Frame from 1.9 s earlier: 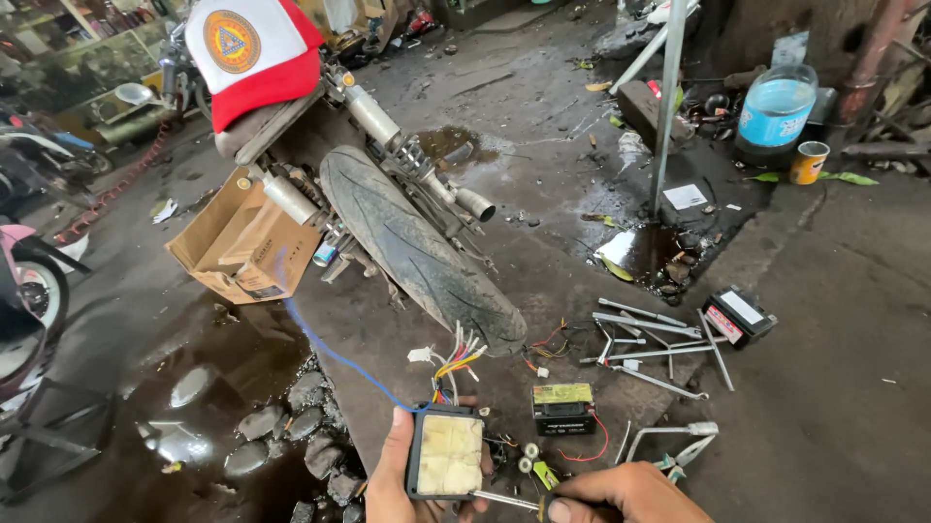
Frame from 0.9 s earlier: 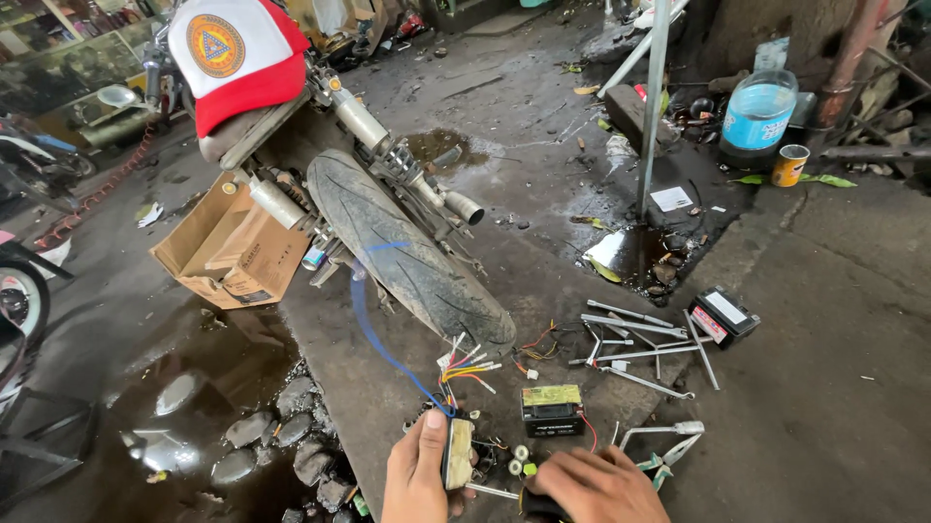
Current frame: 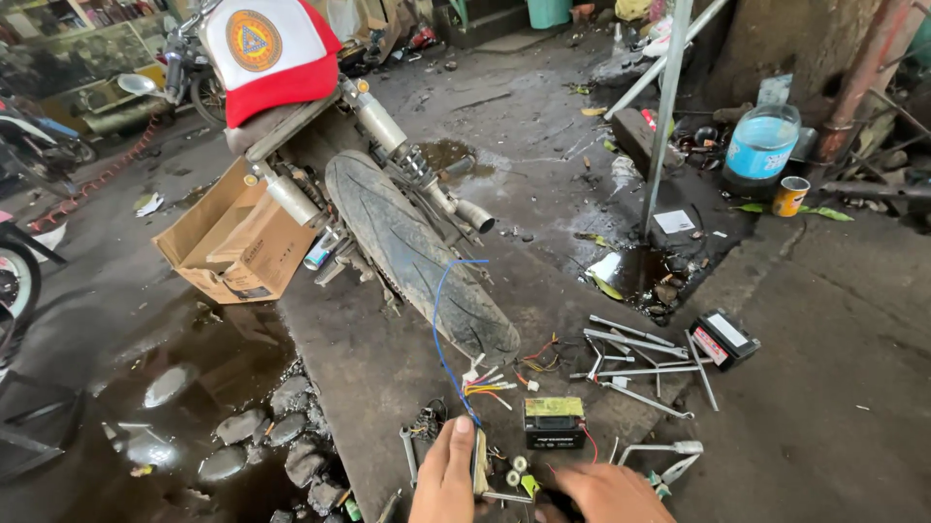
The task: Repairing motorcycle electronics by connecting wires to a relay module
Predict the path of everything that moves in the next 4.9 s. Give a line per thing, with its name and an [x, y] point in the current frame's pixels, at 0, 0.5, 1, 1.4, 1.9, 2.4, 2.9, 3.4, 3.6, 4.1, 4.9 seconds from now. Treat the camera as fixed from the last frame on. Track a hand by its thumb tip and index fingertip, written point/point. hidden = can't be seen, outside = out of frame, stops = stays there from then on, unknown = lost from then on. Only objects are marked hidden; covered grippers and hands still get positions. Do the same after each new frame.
screwdriver with black and yellow handle: [547, 503] [554, 507] [554, 506] [557, 519] [556, 515] [552, 518] [550, 517] [555, 515] [552, 510] [549, 513] [557, 463]
left hand: [462, 420]/[485, 436] [463, 423]/[458, 428] [457, 422]/[453, 429] [455, 419]/[496, 434] [458, 413]/[497, 426] [462, 418]/[490, 425] [464, 420]/[477, 420] [474, 418]/[498, 435] [470, 418]/[495, 440] [495, 461]/[488, 422] [487, 483]/[486, 426]
right hand: [536, 509]/[538, 484] outside/[566, 490] [553, 520]/[571, 494] [552, 517]/[553, 511] [546, 522]/[551, 502] outside/[525, 479] [545, 517]/[562, 522] [548, 511]/[546, 516] outside/[561, 502] outside/[563, 506] [552, 477]/[549, 450]

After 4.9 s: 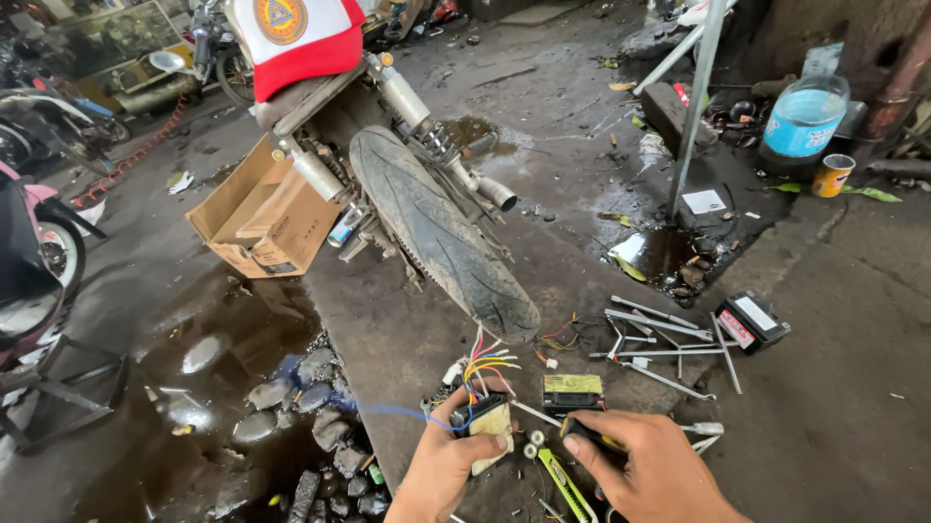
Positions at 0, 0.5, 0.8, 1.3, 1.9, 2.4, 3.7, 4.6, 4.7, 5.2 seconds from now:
left hand: [508, 446]/[507, 393] [513, 450]/[514, 400] [514, 452]/[515, 398] [511, 456]/[514, 404] [519, 448]/[524, 397] [517, 447]/[526, 402] [504, 448]/[526, 408] [508, 458]/[518, 418] stops
right hand: [571, 443]/[568, 418] [569, 441]/[564, 422] [572, 440]/[572, 418] [575, 442]/[573, 419] [579, 432]/[588, 444] [578, 450]/[582, 425] [562, 457]/[565, 425] [575, 458]/[575, 437] [572, 457]/[574, 440] [570, 452]/[570, 449]

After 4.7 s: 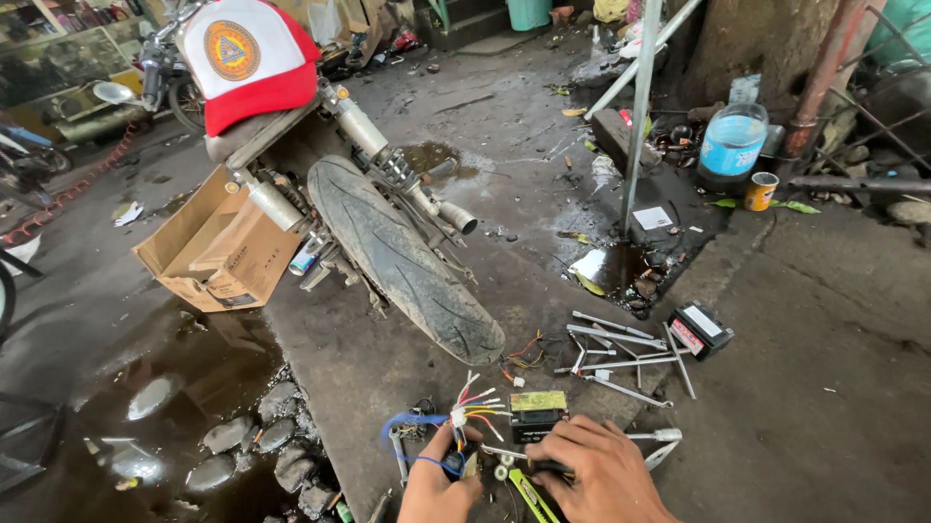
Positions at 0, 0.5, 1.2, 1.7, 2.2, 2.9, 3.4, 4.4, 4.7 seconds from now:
black relay module with yellowish pad and colored wires: [460, 463] [461, 465] [459, 459] [458, 463] [450, 459] [460, 463] [423, 477] [428, 498] [404, 479]
screwdriver with black and yellow handle: [540, 462] [542, 467] [538, 460] [539, 463] [536, 474] [543, 454] [521, 452] [474, 448] [472, 487]
left hand: [473, 486]/[482, 440] [475, 480]/[483, 444] [459, 443]/[475, 432] [470, 477]/[478, 444] [468, 462]/[470, 451] [483, 467]/[487, 437] [367, 414]/[438, 419] [418, 419]/[427, 461] [381, 407]/[384, 433]
right hand: [536, 477]/[536, 460] [533, 472]/[534, 469] [538, 474]/[544, 454] [535, 474]/[546, 460] [526, 478]/[541, 472] [543, 477]/[540, 458] [501, 480]/[496, 462] [449, 453]/[461, 462] [465, 509]/[466, 510]

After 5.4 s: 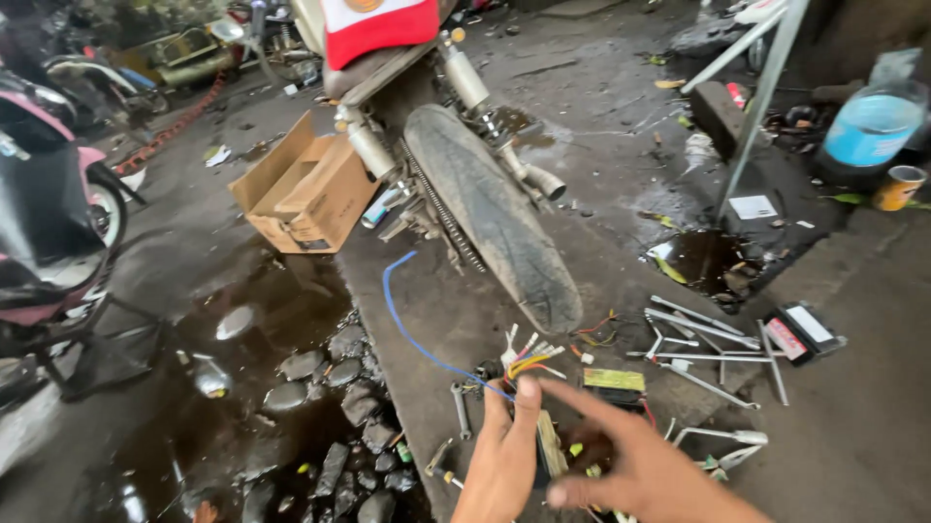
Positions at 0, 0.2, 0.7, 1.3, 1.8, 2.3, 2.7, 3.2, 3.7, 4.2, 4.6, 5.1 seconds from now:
black relay module with yellowish pad and colored wires: [545, 446] [574, 455] [586, 460] [592, 449] [570, 448] [565, 446] [577, 453] [588, 459] [578, 457] [529, 406] [511, 415] [489, 404]
left hand: [529, 385]/[525, 376] [556, 392]/[553, 396] [571, 403]/[556, 384] [584, 474]/[579, 406] [550, 432]/[565, 383] [522, 435]/[580, 378] [536, 435]/[573, 393] [560, 424]/[587, 432] [555, 439]/[544, 418] [566, 435]/[527, 369] [529, 423]/[501, 354] [507, 416]/[474, 353]
right hand: [551, 492]/[530, 384] [565, 499]/[540, 400] [585, 503]/[549, 418] [608, 499]/[594, 385] [616, 487]/[592, 411] [624, 469]/[594, 415] [638, 488]/[604, 455] [638, 495]/[627, 490] [616, 460]/[625, 468] [581, 413]/[585, 423] [591, 473]/[581, 473] [614, 389]/[596, 411]

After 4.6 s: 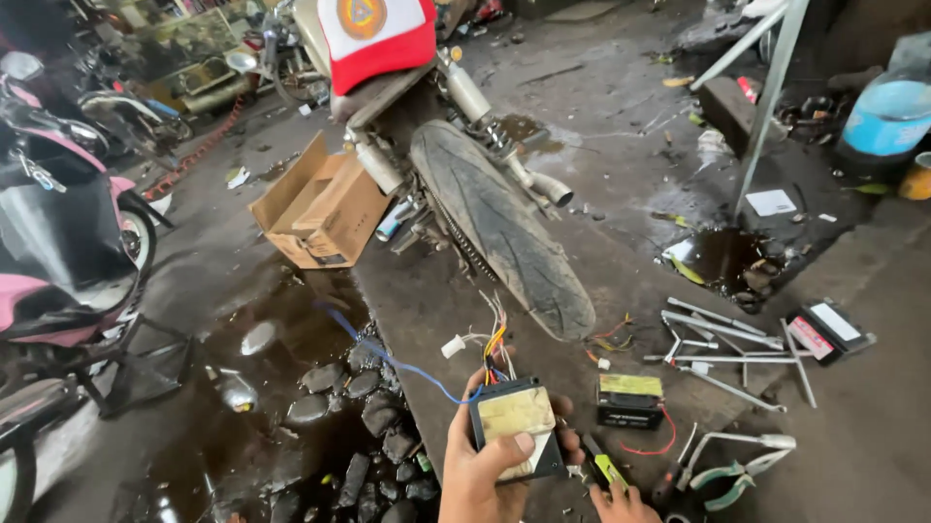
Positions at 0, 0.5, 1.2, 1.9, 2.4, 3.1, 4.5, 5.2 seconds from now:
black relay module with yellowish pad and colored wires: [515, 430] [494, 418] [493, 406] [499, 404] [501, 404] [511, 406] [518, 420] [517, 419]
screwdriver with black and yellow handle: hidden [593, 426] [619, 440] [612, 442] [614, 462] [608, 456] [602, 478] [592, 483]
left hand: [532, 438]/[506, 369] [511, 431]/[480, 368] [514, 418]/[494, 350] [525, 417]/[502, 349] [526, 420]/[507, 354] [535, 425]/[526, 371] [535, 440]/[529, 410] [537, 437]/[521, 393]
right hand: [608, 487]/[599, 487] [624, 402]/[607, 424] [634, 450]/[631, 424] [627, 459]/[627, 435] [617, 461]/[599, 458] [609, 472]/[608, 436] [592, 496]/[595, 471] [603, 503]/[566, 468]

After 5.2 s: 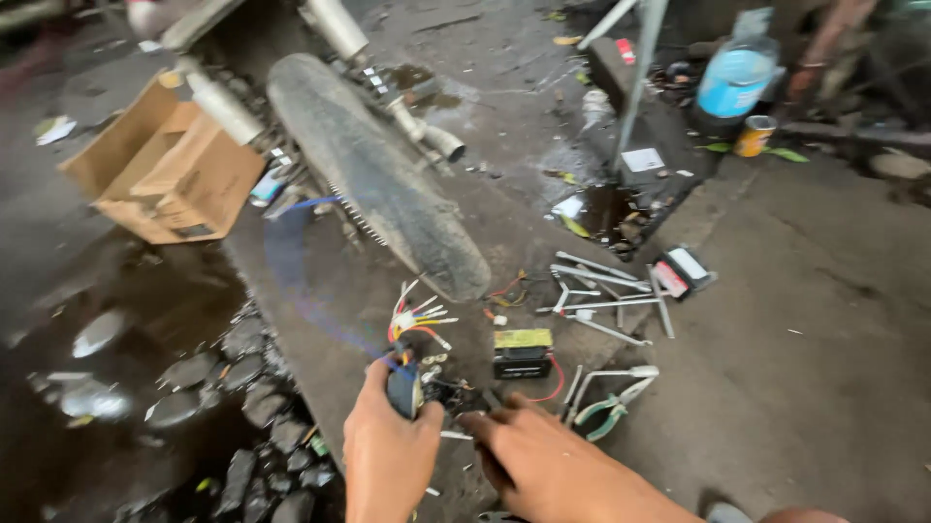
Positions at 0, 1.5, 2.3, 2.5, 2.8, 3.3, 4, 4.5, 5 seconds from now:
black relay module with yellowish pad and colored wires: [406, 389] [416, 384] [388, 372] [391, 373] [387, 380] [421, 376] [482, 386] [478, 396] [476, 380]
screwdriver with black and yellow handle: [487, 442] [480, 425] [485, 413] [504, 459] hidden hidden hidden hidden hidden
left hand: [427, 406]/[410, 360] [439, 398]/[435, 356] [413, 389]/[399, 342] [417, 389]/[402, 340] [412, 394]/[399, 343] [387, 354]/[402, 329] [490, 437]/[473, 340] [498, 443]/[486, 339] [513, 442]/[485, 339]
right hand: [497, 460]/[461, 431] [496, 446]/[472, 413] [476, 439]/[480, 447] [496, 483]/[505, 477] [491, 443]/[503, 427] [453, 336]/[439, 344] [472, 453]/[459, 334] [479, 456]/[464, 355] [477, 436]/[472, 333]

